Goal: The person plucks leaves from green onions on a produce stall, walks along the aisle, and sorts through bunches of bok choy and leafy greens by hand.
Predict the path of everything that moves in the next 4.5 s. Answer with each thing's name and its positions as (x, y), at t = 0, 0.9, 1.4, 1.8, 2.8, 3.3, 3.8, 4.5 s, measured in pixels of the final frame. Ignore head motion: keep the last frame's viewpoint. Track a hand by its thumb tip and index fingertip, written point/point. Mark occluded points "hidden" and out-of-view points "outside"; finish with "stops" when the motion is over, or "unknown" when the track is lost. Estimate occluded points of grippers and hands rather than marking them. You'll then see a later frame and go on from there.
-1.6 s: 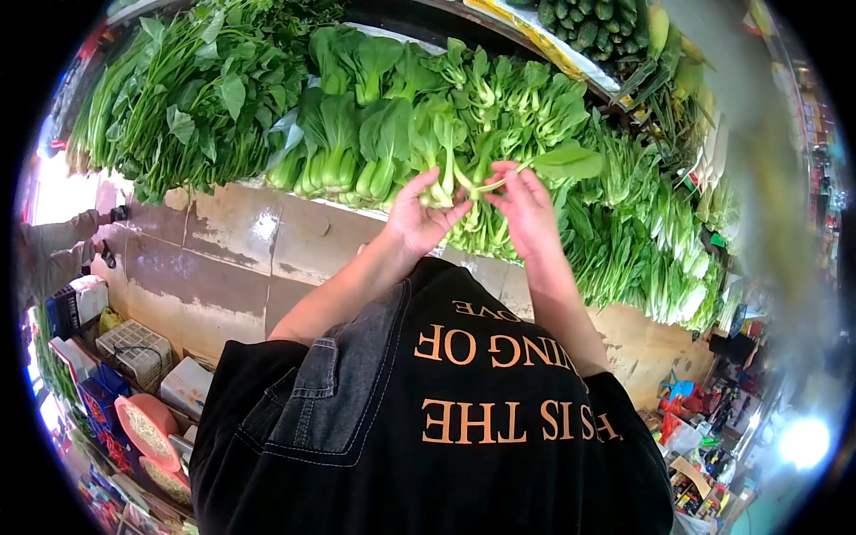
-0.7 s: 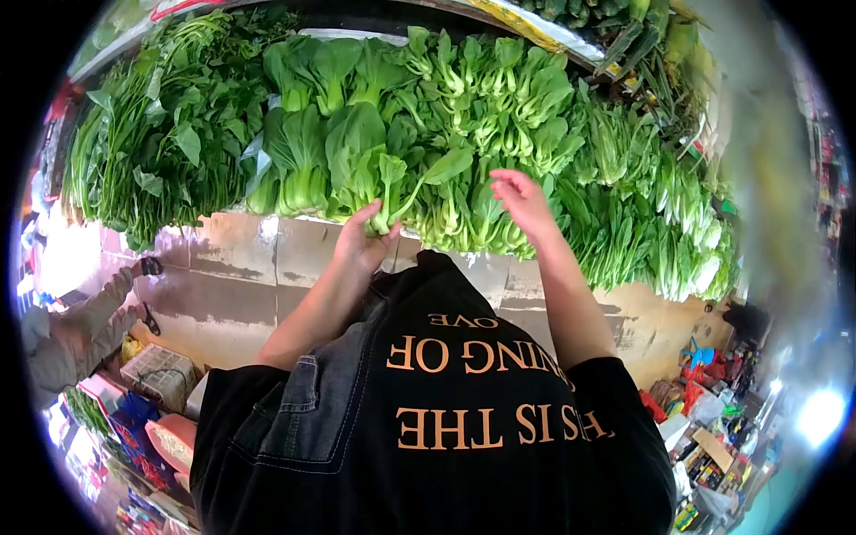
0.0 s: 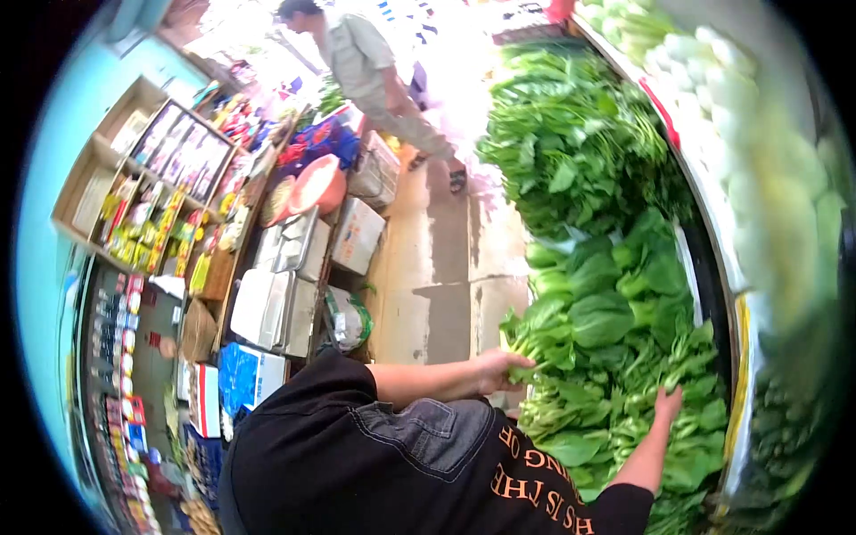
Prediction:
bunch of baby bok choy: (538, 337) (599, 367) (592, 349) (580, 349) (571, 357) (629, 382) (618, 439) (574, 396)
baby bok choy head: (687, 361) (657, 461) (602, 421) (578, 403) (702, 404) (699, 431) stops
left hand: (531, 363)/(533, 363) (582, 371)/(582, 376) (567, 360)/(573, 363) (561, 358)/(568, 364) (562, 362)/(565, 358) (617, 385)/(620, 384) (597, 460)/(597, 452) (552, 412)/(555, 410)
right hand: (661, 387)/(679, 386) (639, 482)/(636, 484) (575, 440)/(585, 431) (558, 399)/(573, 404) (684, 397)/(687, 406) (653, 441)/(648, 434) (610, 472)/(614, 455) (669, 445)/(676, 447)

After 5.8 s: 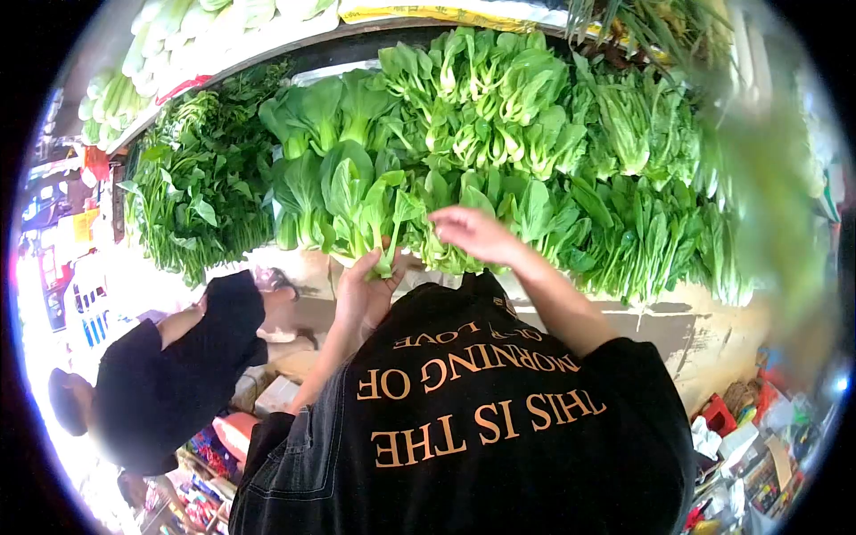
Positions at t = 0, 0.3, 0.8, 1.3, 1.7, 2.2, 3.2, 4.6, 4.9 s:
bunch of baby bok choy: (373, 221) (356, 240) (376, 264) (385, 249) (379, 243) (359, 310) (455, 223) (523, 67) (537, 89)
left hand: (375, 250)/(384, 239) (343, 282)/(359, 260) (349, 312)/(366, 291) (366, 293)/(400, 280) (385, 270)/(413, 261) (369, 328)/(390, 320) (461, 262)/(471, 254) (388, 356)/(383, 349) (396, 336)/(392, 329)
right hand: (436, 232)/(429, 218) (363, 311)/(368, 265) (356, 346)/(373, 302) (402, 294)/(406, 260) (503, 193)/(509, 171) (500, 78)/(509, 77) (467, 282)/(461, 239) (513, 86)/(525, 75) (555, 120)/(549, 115)

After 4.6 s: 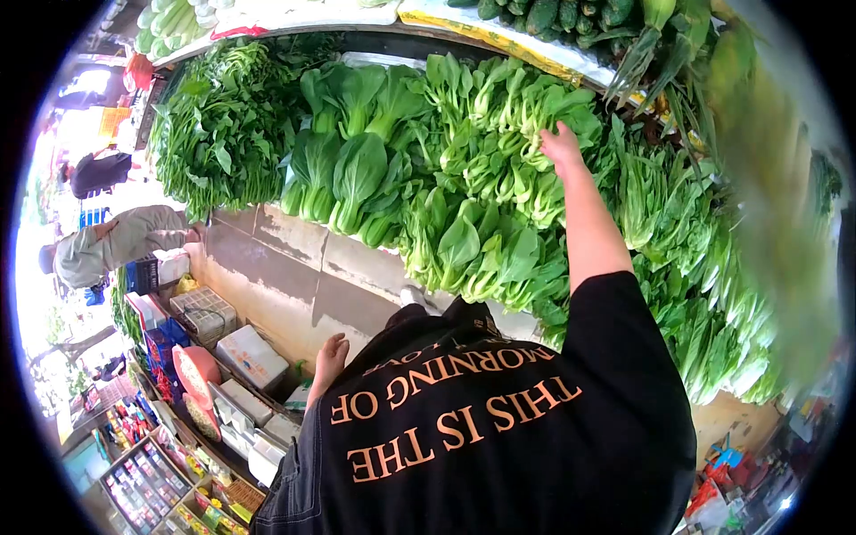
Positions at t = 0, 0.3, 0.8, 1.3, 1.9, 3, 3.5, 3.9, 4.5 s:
bunch of baby bok choy: (558, 114) (565, 139) stops
small baby bok choy head: hidden hidden (417, 143) (436, 134) (394, 122) (509, 372) (561, 380) (569, 368) (564, 356)
left hand: (345, 343)/(343, 335) (358, 328)/(356, 320) (421, 191)/(420, 176) (451, 166)/(446, 149) (397, 136)/(396, 137) (468, 374)/(481, 350) (476, 196)/(479, 177) (475, 175)/(479, 158) (476, 165)/(469, 154)
right hand: (540, 132)/(556, 123) (565, 178)/(562, 171) (554, 292)/(555, 284) (499, 326)/(504, 318) (477, 294)/(483, 284) (495, 378)/(492, 363) (543, 386)/(541, 378) (546, 378)/(545, 368) (539, 365)/(538, 353)

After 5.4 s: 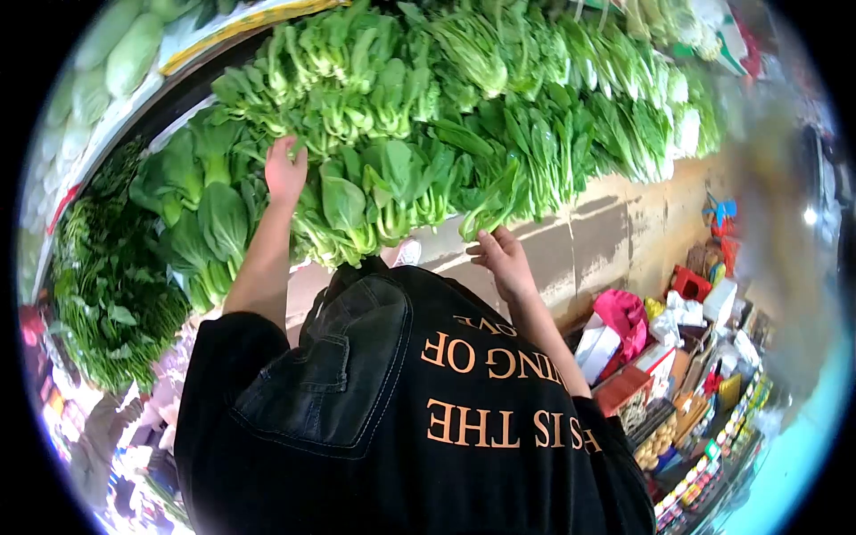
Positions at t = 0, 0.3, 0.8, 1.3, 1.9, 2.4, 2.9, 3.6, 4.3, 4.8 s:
small baby bok choy head: (491, 205) (409, 106) (418, 94) hidden hidden hidden hidden hidden hidden hidden
large loose green leaf: (461, 138) (461, 138) (461, 138) (461, 138) (461, 138) (469, 121) (522, 128) (635, 173) (647, 185) (653, 188)
left hand: (302, 148)/(293, 139) (241, 259)/(237, 251) (292, 303)/(292, 304) (343, 265)/(338, 265) (479, 196)/(477, 184) (470, 150)/(475, 147) (529, 130)/(523, 117) (648, 199)/(633, 187) (659, 195)/(657, 184) (659, 217)/(652, 210)
right hand: (481, 231)/(476, 228) (407, 138)/(414, 149) (408, 132)/(408, 127) (541, 278)/(540, 272) (570, 278)/(566, 274) (593, 267)/(592, 264) (598, 215)/(593, 211) (654, 203)/(652, 197) (676, 202)/(674, 194) (665, 189)/(657, 188)

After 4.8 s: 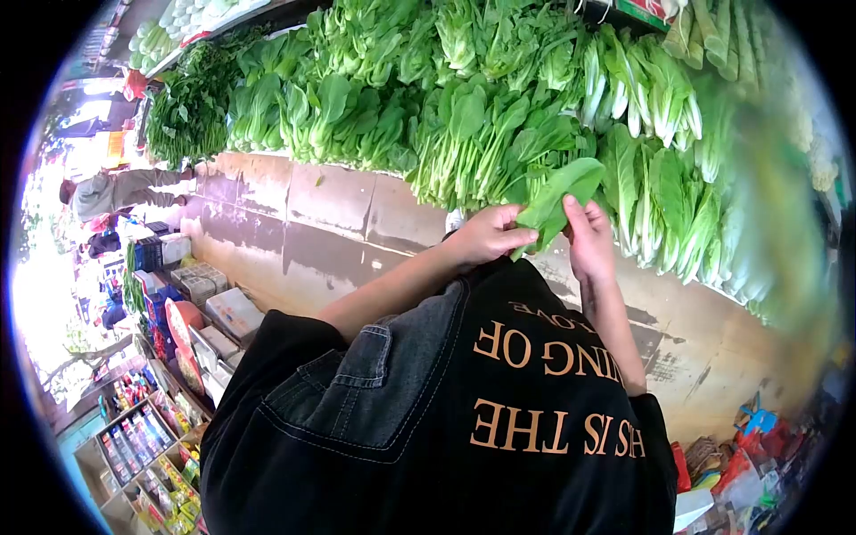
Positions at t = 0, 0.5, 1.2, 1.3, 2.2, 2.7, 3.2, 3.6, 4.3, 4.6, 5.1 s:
large loose green leaf: (559, 198) (586, 185) (561, 193) (557, 187) (592, 259) (639, 346) (676, 386) (678, 452) (683, 499) (697, 506) (689, 524)
left hand: (535, 237)/(541, 231) (419, 179)/(422, 172) (407, 152)/(402, 157) (408, 145)/(403, 146) (434, 129)/(426, 106) (543, 266)/(546, 256) (652, 368)/(650, 365) (673, 446)/(672, 443) (692, 489)/(691, 487) (707, 498)/(705, 497) (696, 520)/(695, 518)
right hand: (568, 199)/(559, 196) (596, 178)/(592, 169) (563, 194)/(569, 184) (560, 188)/(566, 178) (602, 267)/(603, 253) (648, 360)/(641, 345) (680, 404)/(681, 386) (675, 466)/(682, 456) (677, 508)/(680, 505) (683, 523)/(683, 519) (667, 534)/(668, 533)

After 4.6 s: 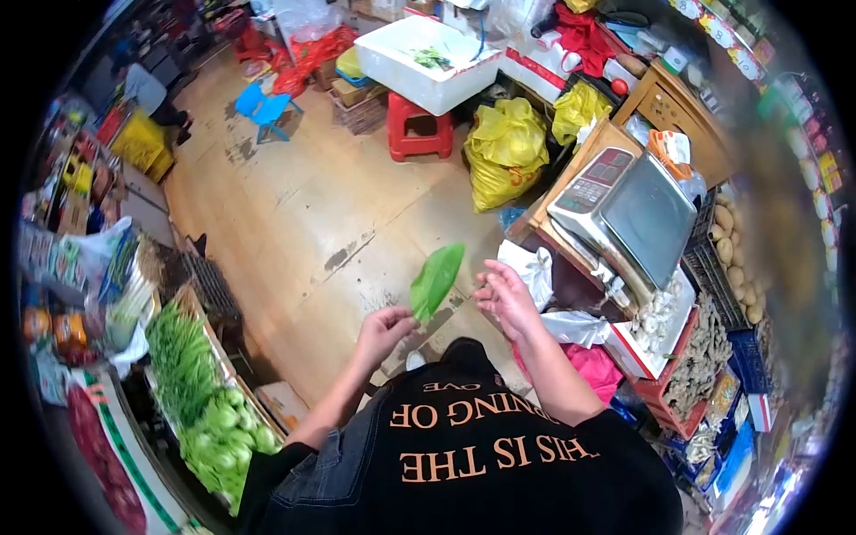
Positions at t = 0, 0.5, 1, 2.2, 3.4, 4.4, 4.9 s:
large loose green leaf: (436, 280) (434, 118) (437, 42) hidden hidden hidden hidden
left hand: (412, 322)/(415, 316) (416, 130)/(417, 131) (422, 54)/(423, 54) (512, 341)/(513, 335) (595, 515)/(595, 510) outside outside
right hand: (489, 279)/(482, 269) (505, 162)/(500, 160) (500, 229)/(500, 232) (368, 445)/(366, 440) outside outside outside

